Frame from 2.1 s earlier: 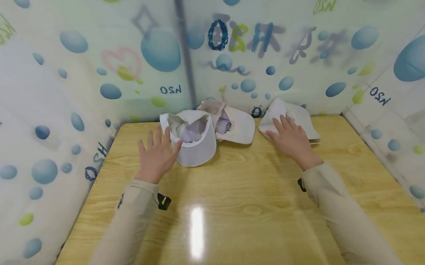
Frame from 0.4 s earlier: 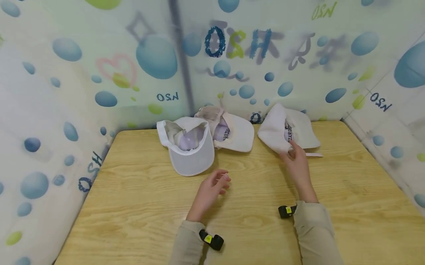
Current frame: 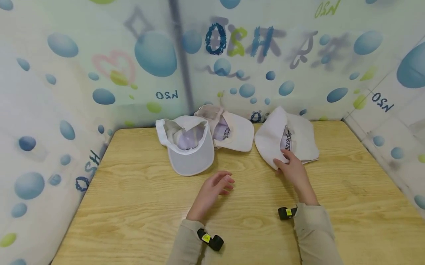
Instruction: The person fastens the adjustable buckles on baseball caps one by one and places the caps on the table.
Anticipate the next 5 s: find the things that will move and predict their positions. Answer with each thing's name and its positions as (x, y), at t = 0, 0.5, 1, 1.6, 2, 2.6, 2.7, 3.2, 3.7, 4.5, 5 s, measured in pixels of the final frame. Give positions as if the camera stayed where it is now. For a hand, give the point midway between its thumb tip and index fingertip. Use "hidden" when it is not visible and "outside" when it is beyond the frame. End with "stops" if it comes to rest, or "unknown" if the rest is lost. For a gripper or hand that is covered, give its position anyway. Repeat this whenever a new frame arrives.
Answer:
white baseball cap with black lettering: (286, 138) (280, 143) (278, 142) (252, 143) (249, 140) (258, 158) (260, 158) (243, 152) (234, 151) stops
left hand: (226, 175) (228, 175) (231, 175) (240, 176) (232, 171) (223, 167) (223, 167) (215, 162) (208, 162) (201, 160) (240, 186)
right hand: (275, 154) (267, 160) (259, 152) (233, 164) (231, 171) (240, 169) (240, 172) (254, 161) (259, 158) (249, 164) (252, 160)

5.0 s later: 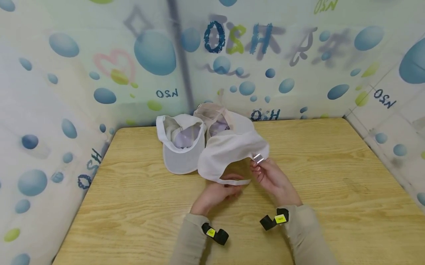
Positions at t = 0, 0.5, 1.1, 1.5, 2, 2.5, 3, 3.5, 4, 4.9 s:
white baseball cap with black lettering: (232, 149) (233, 149) (233, 143) (232, 144) (231, 143) stops
left hand: (239, 184) (240, 182) (233, 173) (230, 171) (227, 168) (227, 166) (229, 164) (231, 165) (232, 166) (228, 167)

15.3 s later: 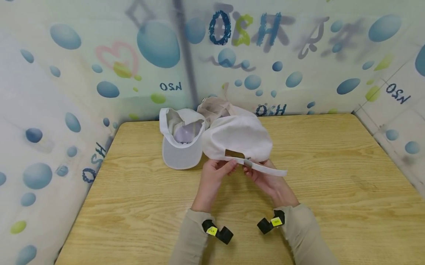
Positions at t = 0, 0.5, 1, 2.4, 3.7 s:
left hand: (232, 160) (234, 162) (234, 160) (233, 160) (214, 149)
right hand: (246, 159) (245, 160) (239, 165) (243, 160) (257, 145)

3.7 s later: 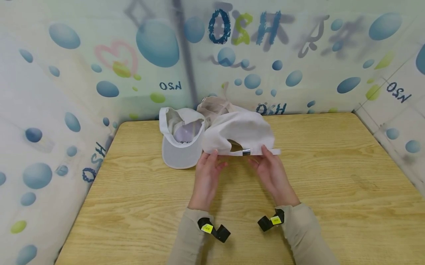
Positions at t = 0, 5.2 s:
white baseball cap with black lettering: (238, 132) (332, 172)
left hand: (214, 149) (284, 167)
right hand: (256, 144) (389, 152)

